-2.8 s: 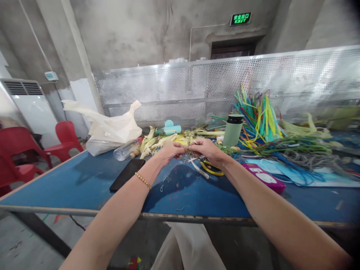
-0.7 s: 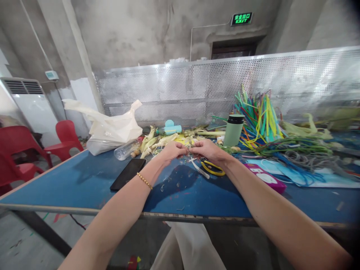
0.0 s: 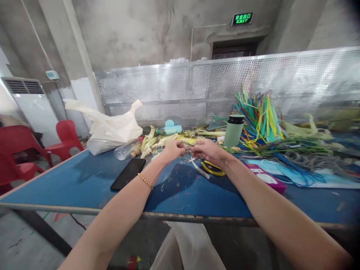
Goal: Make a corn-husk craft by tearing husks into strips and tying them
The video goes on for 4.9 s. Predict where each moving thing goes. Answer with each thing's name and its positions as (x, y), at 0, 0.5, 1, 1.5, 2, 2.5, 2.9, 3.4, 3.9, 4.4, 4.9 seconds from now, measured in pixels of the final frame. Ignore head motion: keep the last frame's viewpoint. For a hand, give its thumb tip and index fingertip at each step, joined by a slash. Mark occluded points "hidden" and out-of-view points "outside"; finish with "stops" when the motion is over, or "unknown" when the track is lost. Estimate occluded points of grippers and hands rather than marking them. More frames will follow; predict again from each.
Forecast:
right hand: (190, 150)/(194, 149) (187, 150)/(196, 150) (185, 150)/(186, 151) (186, 146)/(190, 152) (187, 145)/(189, 147) (185, 146)/(194, 153) (187, 148)/(189, 148) (191, 150)/(193, 152) (191, 149)/(192, 151) (190, 151)/(191, 154) (189, 152)/(190, 154)

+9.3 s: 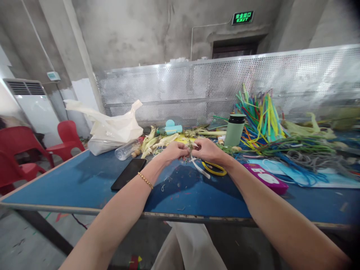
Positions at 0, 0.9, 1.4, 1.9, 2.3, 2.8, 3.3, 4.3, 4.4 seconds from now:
right hand: (193, 152)/(199, 152) (192, 152)/(197, 154) (192, 151)/(196, 154) (192, 153)/(195, 156) (193, 151)/(196, 155) (187, 146)/(192, 152) (188, 147)/(191, 149) (190, 144)/(193, 149) (193, 136)/(193, 142)

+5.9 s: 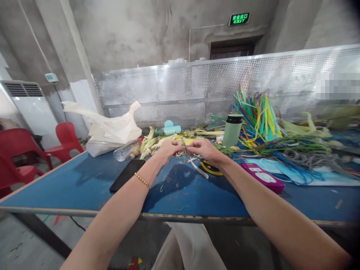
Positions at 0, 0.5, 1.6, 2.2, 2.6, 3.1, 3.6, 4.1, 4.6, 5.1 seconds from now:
small corn-husk craft piece: (185, 147) (186, 145) (171, 136) (168, 135) (164, 135) (160, 134) (162, 138) (162, 138) (164, 136) (168, 137)
scissors with yellow and red handles: (209, 167) (209, 167) (209, 167) (208, 164) (207, 162) (200, 149) (193, 152) (196, 150) (198, 156) (196, 156)
left hand: (186, 149)/(182, 150) (189, 145)/(183, 147) (175, 139)/(173, 142) (174, 137)/(169, 139) (173, 136)/(168, 138) (164, 135)/(161, 135) (166, 137)/(162, 137) (168, 136)/(162, 137) (172, 135)/(164, 138) (176, 136)/(168, 140)
right hand: (185, 148)/(189, 153) (186, 148)/(187, 151) (203, 159)/(206, 161) (212, 167)/(209, 162) (211, 166)/(205, 161) (197, 154)/(195, 147) (180, 151)/(188, 154) (184, 149)/(189, 149) (187, 157)/(190, 155) (187, 159)/(188, 154)

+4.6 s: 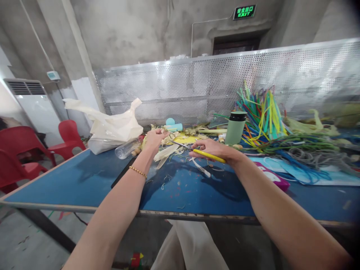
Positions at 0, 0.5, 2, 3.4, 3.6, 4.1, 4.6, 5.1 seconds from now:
small corn-husk craft piece: (165, 134) (169, 135) (184, 147) (189, 145) stops
scissors with yellow and red handles: (200, 154) (198, 154) (209, 165) stops
left hand: (173, 133)/(165, 136) (178, 134)/(170, 138) (187, 150)/(178, 151) (191, 148)/(184, 151) (189, 146)/(183, 150) (190, 143)/(185, 147) (189, 146)/(185, 148) (189, 148)/(184, 150)
right hand: (189, 155)/(191, 153) (189, 157)/(190, 152) (203, 149)/(203, 149) (187, 147)/(195, 151) (187, 147)/(194, 152) (188, 149)/(192, 153) (187, 150)/(193, 154) (188, 144)/(191, 147)

